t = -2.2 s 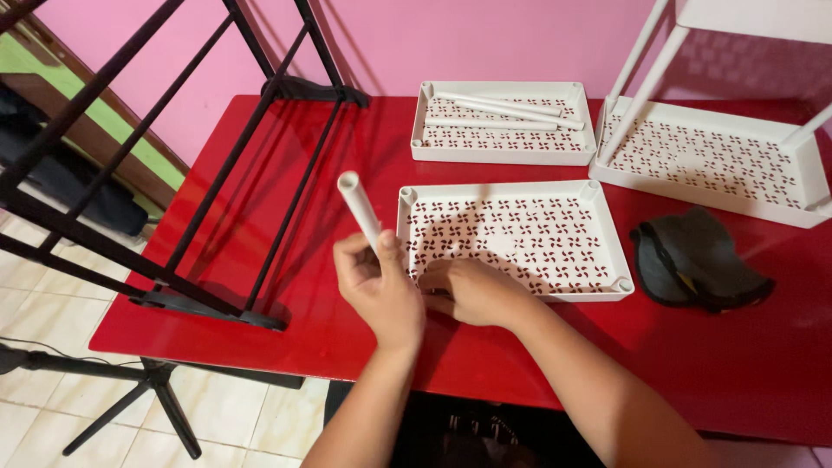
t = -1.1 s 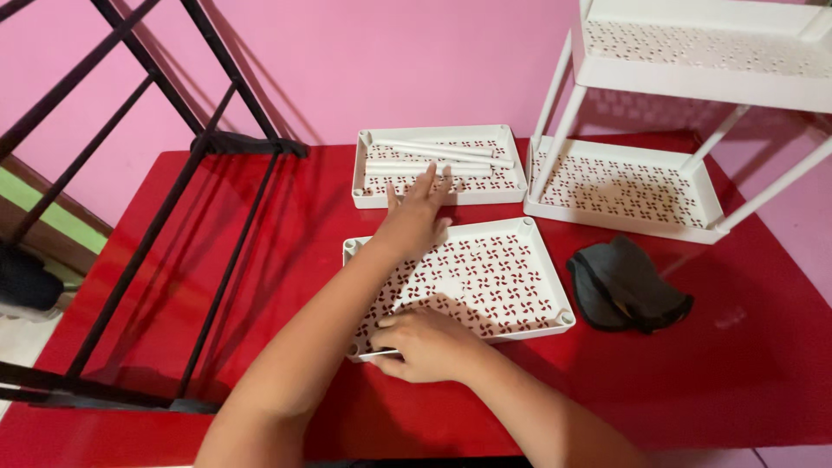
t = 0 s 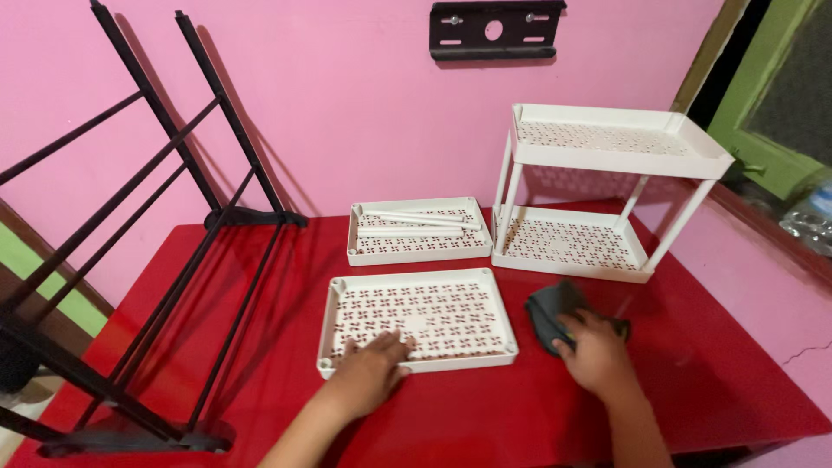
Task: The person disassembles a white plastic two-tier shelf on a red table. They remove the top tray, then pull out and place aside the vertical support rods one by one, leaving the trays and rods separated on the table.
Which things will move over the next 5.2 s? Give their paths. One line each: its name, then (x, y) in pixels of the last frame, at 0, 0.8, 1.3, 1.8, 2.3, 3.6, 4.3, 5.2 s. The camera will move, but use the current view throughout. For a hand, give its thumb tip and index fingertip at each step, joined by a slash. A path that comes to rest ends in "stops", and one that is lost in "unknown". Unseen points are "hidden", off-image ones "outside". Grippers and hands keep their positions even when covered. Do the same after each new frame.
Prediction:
white perforated tray: (416, 321) (386, 314) (384, 310) (391, 316) stops
dark gray cloth: (567, 317) (546, 332) stops
white perforated tray: (611, 139) (611, 139) (636, 167) (635, 176) (655, 180) (667, 175) (654, 183) (638, 182)
white perforated tray: (568, 243) (568, 243) (582, 268) (584, 276) (604, 277) (614, 266) (607, 278) (599, 278)
white plastic rod: (508, 208) (508, 208) (531, 245) (531, 252) (536, 252) (551, 229) (550, 236) (587, 255)
white plastic rod: (503, 169) (503, 169) (508, 193) (508, 202) (520, 195) (537, 186) (532, 192) (520, 218)
white plastic rod: (632, 202) (632, 202) (630, 226) (632, 236) (650, 240) (666, 233) (665, 240) hidden
white plastic rod: (679, 225) (679, 225) (707, 248) (712, 256) (736, 261) (756, 246) (745, 284) (730, 245)
left hand: (407, 372)/(409, 344) (490, 330)/(487, 295) (490, 325)/(484, 297) (505, 305)/(498, 271) (543, 218)/(559, 233) (546, 207)/(554, 248) (546, 211)/(555, 248) (601, 266)/(591, 254)
right hand: (559, 341)/(561, 317) (515, 278)/(523, 249) (508, 298)/(522, 289) (518, 285)/(520, 275) (521, 291)/(525, 281) (816, 252)/outside (824, 224)/(777, 240) (747, 223)/(772, 199)

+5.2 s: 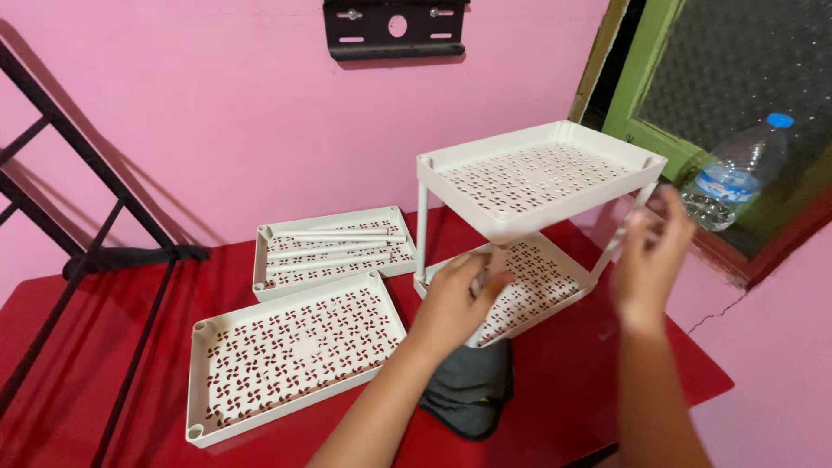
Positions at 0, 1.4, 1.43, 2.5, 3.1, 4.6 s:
white perforated tray: (537, 178) (500, 166) (499, 166) (485, 170) (484, 171) (546, 189)
white perforated tray: (510, 283) (484, 277) (484, 277) (479, 286) (477, 292) (506, 296)
white plastic rod: (489, 279) (566, 272) (565, 273) (575, 246) (572, 251) (573, 255)
white plastic rod: (421, 230) (451, 275) (450, 275) (431, 265) (428, 267) (625, 285)
white plastic rod: hidden (412, 178) (411, 178) (399, 185) (394, 187) hidden
white plastic rod: (623, 231) hidden hidden hidden hidden (412, 239)
left hand: (508, 278)/(497, 264) (468, 240)/(478, 245) (468, 240)/(479, 245) (456, 241)/(465, 242) (456, 240)/(462, 250) (431, 224)/(426, 213)
right hand: (636, 215)/(654, 189) (598, 218)/(609, 186) (599, 218)/(608, 186) (478, 241)/(489, 218) (474, 234)/(488, 212) (656, 242)/(651, 233)

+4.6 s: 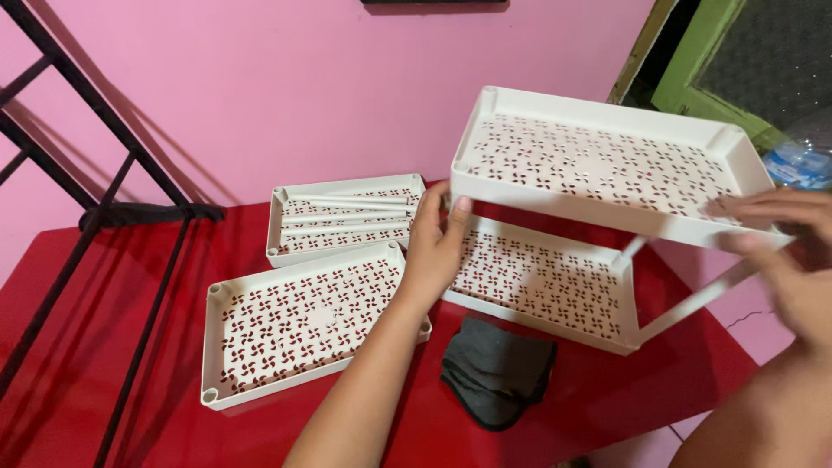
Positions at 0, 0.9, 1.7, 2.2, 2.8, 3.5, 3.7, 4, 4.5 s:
white perforated tray: (606, 168) (595, 163) (608, 162) (604, 149) (469, 141) (271, 288) (290, 310) (280, 296) (291, 302)
white perforated tray: (539, 282) (537, 285) (531, 292) (531, 292) (531, 292) (531, 292) (531, 292) (527, 300) (527, 303)
white plastic rod: (634, 248) (612, 238) (627, 227) (627, 227) (627, 227) (627, 227) (627, 227) (623, 231) (618, 237)
white plastic rod: (709, 294) (664, 311) (705, 281) (705, 281) (705, 281) (705, 281) (705, 281) (652, 349) (644, 343)
white plastic rod: hidden (451, 237) (456, 238) (450, 237) (429, 282) (429, 282) (429, 282) (425, 276) (429, 271)
white plastic rod: (443, 214) (452, 178) (454, 165) (454, 165) (454, 165) (454, 165) (454, 165) (439, 189) (440, 187)
left hand: (468, 200)/(461, 186) (470, 210)/(472, 211) (481, 211)/(488, 209) (478, 205)/(484, 207) (295, 202)/(345, 161) (89, 382)/(103, 331) (130, 366)/(148, 330) (139, 361)/(147, 328) (155, 360)/(162, 350)
right hand: (731, 239)/(724, 227) (648, 236)/(682, 208) (566, 229)/(595, 202) (569, 206)/(600, 177) (469, 243)/(500, 212) (431, 271)/(450, 261) (425, 291)/(443, 261) (415, 314)/(429, 298) (416, 316)/(432, 304)

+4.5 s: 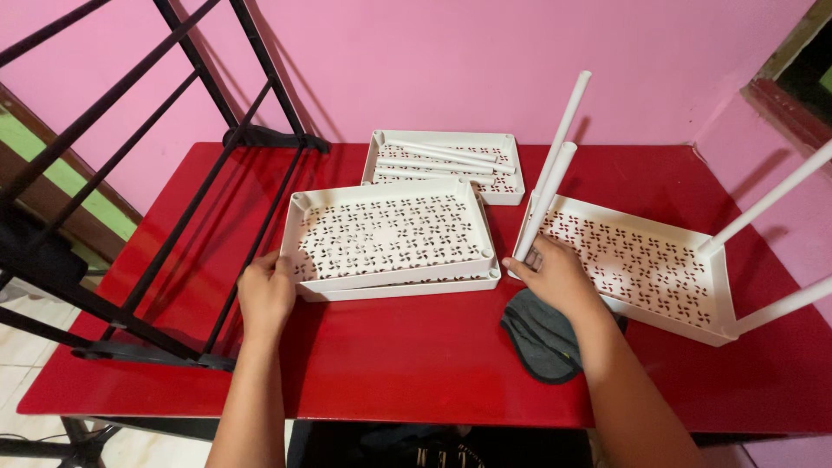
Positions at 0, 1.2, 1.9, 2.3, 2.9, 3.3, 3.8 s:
white perforated tray: (386, 235) (396, 239) (366, 247) stops
white plastic rod: (770, 198) (768, 196) (777, 167) stops
white plastic rod: (785, 306) (785, 305) (793, 289) stops
white plastic rod: (545, 203) (544, 203) (554, 219) stops
left hand: (283, 253)/(287, 248) (424, 290)/(420, 269) (434, 293)/(426, 270) (548, 173)/(533, 125) (551, 175)/(551, 171) (555, 179)/(543, 171) (556, 188)/(535, 182)
right hand: (506, 262)/(524, 255) (510, 261)/(520, 254) (539, 246)/(535, 231) (534, 205)/(542, 190) (544, 209)/(538, 194) (546, 212)/(540, 194) (557, 208)/(546, 193)

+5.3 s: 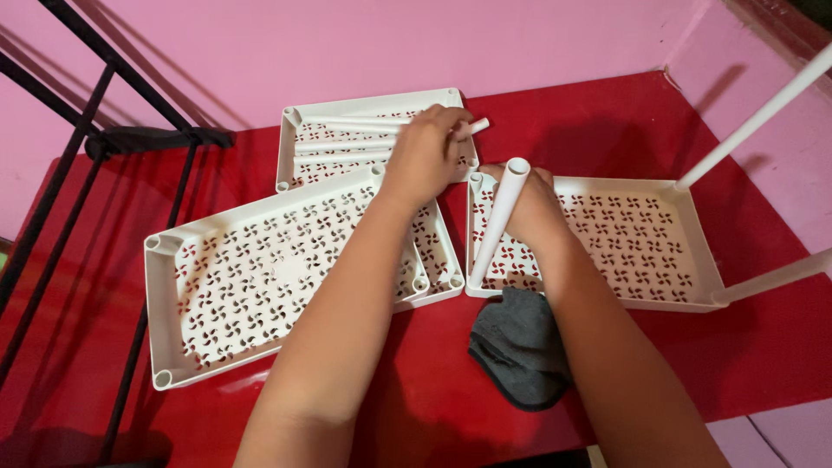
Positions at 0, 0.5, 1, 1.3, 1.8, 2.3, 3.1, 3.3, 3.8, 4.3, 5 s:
white perforated tray: (595, 242) (578, 248) (562, 247) (559, 247) (561, 250) (558, 251) (558, 249) stops
white plastic rod: (758, 117) (758, 117) (717, 106) (705, 116) (703, 122) stops
white plastic rod: (780, 278) (780, 278) (756, 260) (750, 260) stops
white plastic rod: (498, 224) (498, 224) (464, 233) (468, 231) (468, 228) (458, 229) (458, 225) stops
white plastic rod: (442, 143) (419, 158) (409, 151) (402, 152) (364, 141) stops
left hand: (453, 143)/(465, 121) (446, 260)/(469, 233) (450, 296)/(445, 272) (448, 299)/(445, 266) (447, 293)/(450, 256) (459, 277)/(458, 256) (461, 272)/(457, 252) (468, 267)/(451, 245) (477, 265)/(450, 251) (462, 275)/(461, 253) (461, 273)/(459, 254)
right hand: (498, 192)/(482, 170) (498, 195)/(491, 184) (458, 154)/(462, 104) (459, 153)/(459, 102) (475, 218)/(458, 179) (465, 253)/(461, 217) (468, 254)/(459, 217) (467, 259)/(455, 215) (470, 256)/(455, 214) (474, 253)/(463, 215) (475, 254)/(463, 216)

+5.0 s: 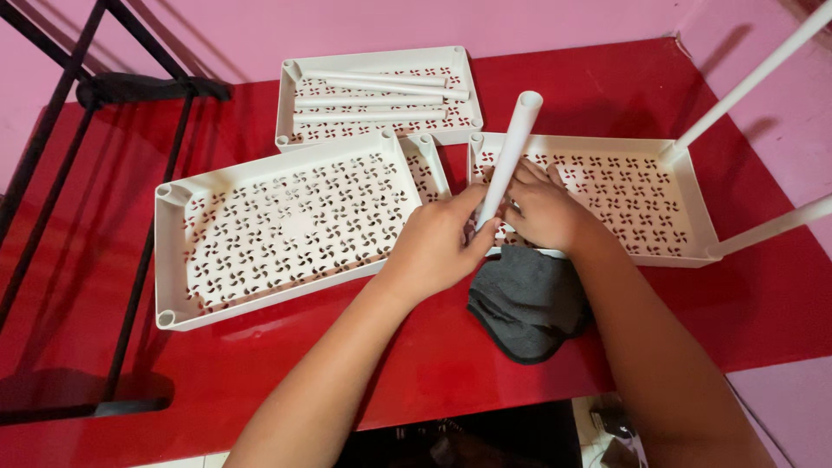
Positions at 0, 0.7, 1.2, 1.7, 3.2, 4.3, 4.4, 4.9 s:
left hand: (496, 224)/(494, 205) (499, 224)/(496, 205) (501, 221)/(495, 202) (510, 220)/(483, 203) (499, 225)/(471, 214) (489, 235)/(478, 216) (494, 232)/(478, 210) (503, 215)/(484, 195)

